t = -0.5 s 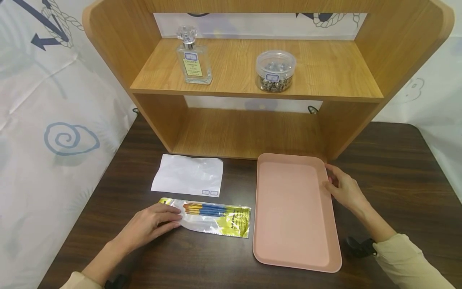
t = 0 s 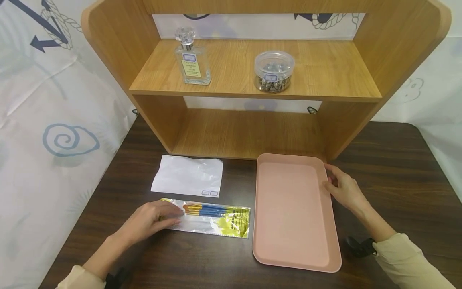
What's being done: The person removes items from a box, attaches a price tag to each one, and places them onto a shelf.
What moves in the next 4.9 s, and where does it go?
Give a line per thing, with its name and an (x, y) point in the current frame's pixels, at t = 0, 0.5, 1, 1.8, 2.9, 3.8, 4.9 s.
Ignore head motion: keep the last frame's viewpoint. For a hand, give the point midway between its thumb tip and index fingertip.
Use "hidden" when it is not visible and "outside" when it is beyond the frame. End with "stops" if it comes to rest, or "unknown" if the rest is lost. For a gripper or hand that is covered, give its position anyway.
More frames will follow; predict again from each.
white sticker backing sheet: (188, 176) (188, 176) (188, 176) (187, 178) (188, 177) (187, 179) (197, 166)
small blue-bordered price tag: (206, 193) (206, 193) (206, 193) (203, 196) (203, 196) (202, 199) (217, 182)
left hand: (175, 216) (155, 171) (156, 167) (158, 168) (159, 167) (159, 167) (163, 158)
right hand: (318, 174) (317, 173) (318, 174) (317, 174) (232, 165) (212, 174) (230, 162)

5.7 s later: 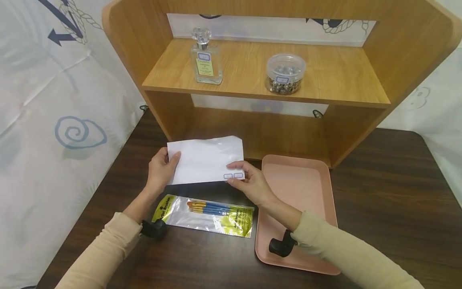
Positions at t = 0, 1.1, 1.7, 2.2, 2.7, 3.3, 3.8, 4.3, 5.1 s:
white sticker backing sheet: (206, 161) (211, 166) (209, 167) (200, 175) stops
small blue-bordered price tag: (228, 176) (231, 184) (231, 185) (240, 178) (240, 180) (239, 184) (238, 188) (234, 196) (230, 205)
left hand: (172, 153) (177, 155) (175, 157) (169, 162) (167, 157) (218, 177) (227, 187) (225, 194) (220, 211)
right hand: (222, 174) (225, 183) (226, 186) (237, 179) (237, 180) (234, 184) (232, 188) (232, 197) (229, 210)

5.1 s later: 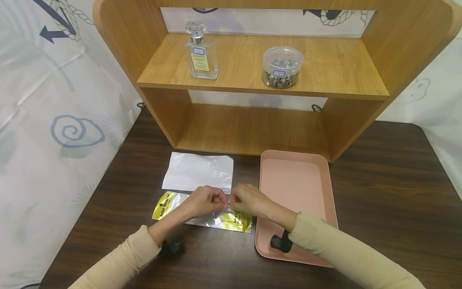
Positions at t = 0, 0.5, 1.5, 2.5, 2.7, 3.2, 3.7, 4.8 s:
small blue-bordered price tag: (229, 201) (227, 202) (227, 205) (227, 207) (227, 207) (227, 209) stops
left hand: (219, 207) (218, 208) (218, 209) (217, 209) (218, 209) (218, 208) (214, 205) (154, 116)

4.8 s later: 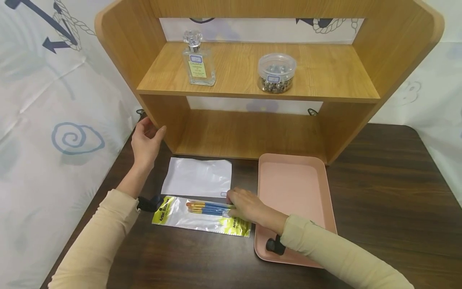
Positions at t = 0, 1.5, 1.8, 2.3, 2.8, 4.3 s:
pack of paintbrushes: (203, 216) (203, 215) (202, 213) (206, 201) (210, 180) (221, 143)
small blue-bordered price tag: (226, 214) (223, 214) (223, 212) (226, 200) (231, 181) hidden
right hand: (224, 209) (222, 211) (221, 208) (223, 197) (229, 178) (234, 143)

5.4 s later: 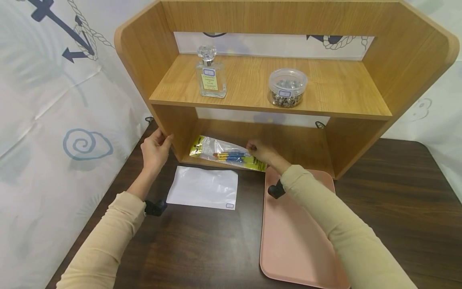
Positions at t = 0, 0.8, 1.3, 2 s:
right hand: (242, 152) (242, 150) (243, 147) (265, 158)

